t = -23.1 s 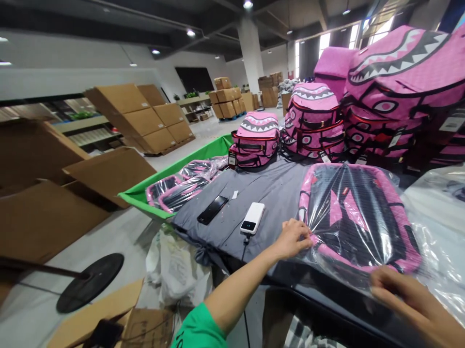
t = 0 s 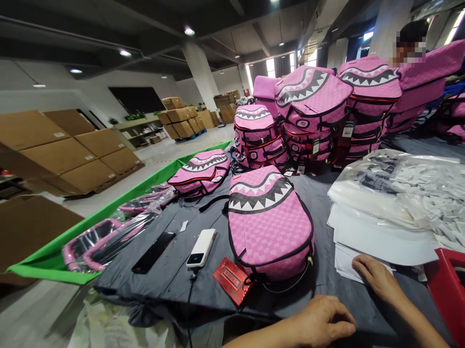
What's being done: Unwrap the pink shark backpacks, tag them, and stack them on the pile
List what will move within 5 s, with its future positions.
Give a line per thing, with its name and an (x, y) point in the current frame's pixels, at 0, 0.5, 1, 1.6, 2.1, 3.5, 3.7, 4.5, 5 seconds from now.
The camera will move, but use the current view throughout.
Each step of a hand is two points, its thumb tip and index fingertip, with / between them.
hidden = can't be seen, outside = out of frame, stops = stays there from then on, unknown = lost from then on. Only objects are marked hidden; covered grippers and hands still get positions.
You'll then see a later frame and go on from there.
white tissue paper strip: (354, 264) (354, 265) (356, 263) (302, 316) (279, 289) (289, 288) (294, 286) (263, 255) (272, 282)
left hand: (353, 331)/(359, 328) (355, 332)/(358, 327) (359, 261)/(351, 259) (278, 320)/(280, 320) (265, 300)/(268, 301) (277, 294)/(281, 289) (283, 290)/(281, 288) (233, 249)/(241, 256) (248, 273)/(249, 284)
right hand: (352, 261)/(354, 269) (352, 257)/(357, 264) (357, 261)/(361, 266) (311, 301)/(317, 301) (287, 283)/(294, 283) (311, 274)/(305, 274) (310, 271)/(309, 277) (283, 248)/(287, 250) (290, 276)/(287, 275)

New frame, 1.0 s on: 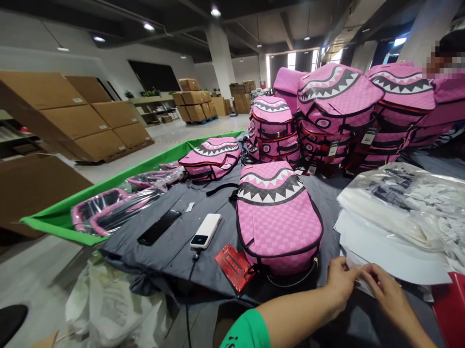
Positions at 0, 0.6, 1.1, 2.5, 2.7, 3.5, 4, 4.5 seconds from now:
white tissue paper strip: (361, 274) (302, 316) (284, 285) (292, 286) (296, 285) (279, 249) (278, 277) (282, 280)
left hand: (365, 273)/(356, 269) (278, 315)/(278, 316) (269, 293)/(272, 295) (279, 290)/(284, 286) (285, 287)/(282, 285) (250, 238)/(255, 247) (255, 264)/(254, 275) (264, 276)/(261, 282)
right hand: (364, 272)/(365, 278) (312, 303)/(318, 304) (292, 281)/(298, 282) (315, 276)/(309, 275) (314, 273)/(312, 279) (300, 246)/(303, 249) (297, 274)/(294, 273) (299, 277)/(295, 275)

